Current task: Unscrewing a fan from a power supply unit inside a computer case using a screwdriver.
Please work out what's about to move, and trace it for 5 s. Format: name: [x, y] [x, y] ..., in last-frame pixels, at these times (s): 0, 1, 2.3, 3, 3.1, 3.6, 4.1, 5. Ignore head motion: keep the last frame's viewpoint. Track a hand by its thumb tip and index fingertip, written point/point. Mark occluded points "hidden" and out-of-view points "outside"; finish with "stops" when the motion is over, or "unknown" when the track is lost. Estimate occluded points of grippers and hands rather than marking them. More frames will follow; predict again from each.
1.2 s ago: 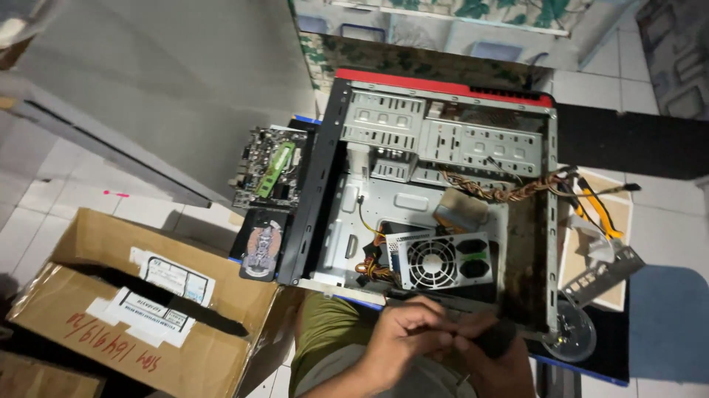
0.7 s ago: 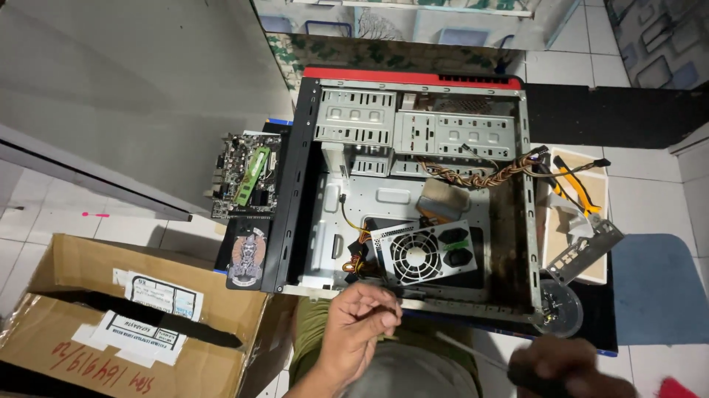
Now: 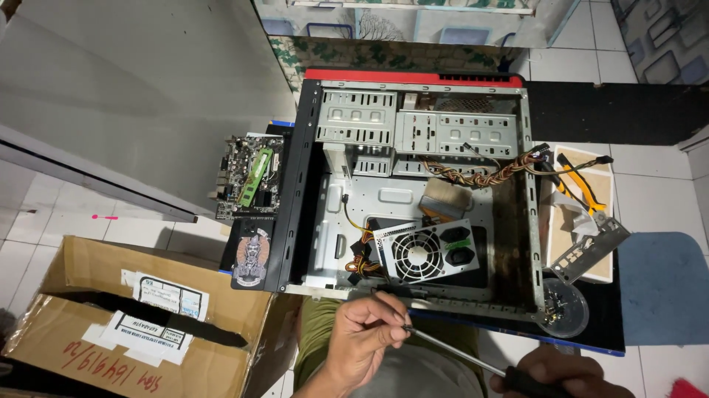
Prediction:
black-handled screwdriver: [501, 374] [524, 319] [447, 317] [421, 304] [409, 304] [428, 307] [418, 310] [438, 309]
left hand: [407, 332]/[399, 326] [392, 260]/[373, 225] [395, 249]/[393, 233] [392, 248]/[390, 233] [391, 247]/[391, 232] [388, 246]/[390, 230] [389, 245]/[389, 231] [392, 243]/[376, 256]
right hand: outside/[573, 377] [564, 328]/[562, 313] [436, 328]/[455, 322] [447, 342]/[441, 307] [436, 333]/[416, 309] [445, 356]/[422, 324] [443, 343]/[434, 319] [445, 338]/[456, 302]

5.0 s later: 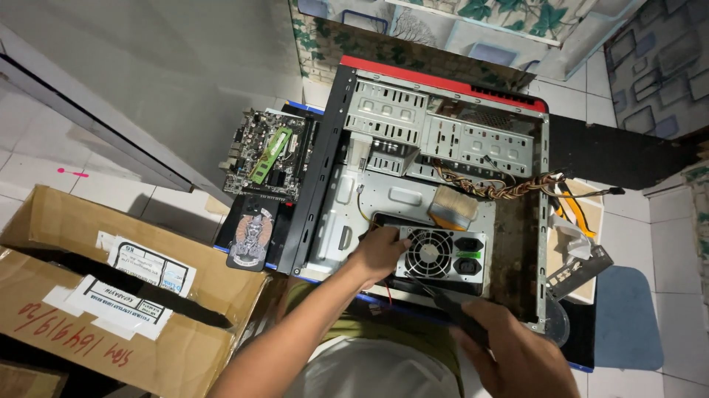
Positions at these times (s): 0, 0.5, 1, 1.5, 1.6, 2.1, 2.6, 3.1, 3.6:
black-handled screwdriver: [452, 308] [456, 287] [457, 283] [467, 300] [462, 300] [457, 300] [454, 297] [462, 308] [599, 396]
power supply unit with fan grille: [441, 254] [437, 237] [437, 236] [436, 237] [438, 237] [439, 241] [438, 242] [436, 254] [434, 252]
left hand: [408, 241]/[393, 251] [404, 230]/[390, 244] [407, 230]/[405, 245] [406, 228]/[401, 245] [407, 229]/[406, 241] [407, 233]/[401, 246] [404, 234]/[395, 247] [405, 238]/[389, 227] [426, 261]/[403, 232]
right hand: [457, 337]/[470, 303] [485, 307]/[455, 279] [492, 315]/[444, 265] [457, 317]/[431, 275] [457, 309]/[439, 289] [466, 309]/[418, 278] [453, 309]/[444, 278] [455, 324]/[465, 296] outside

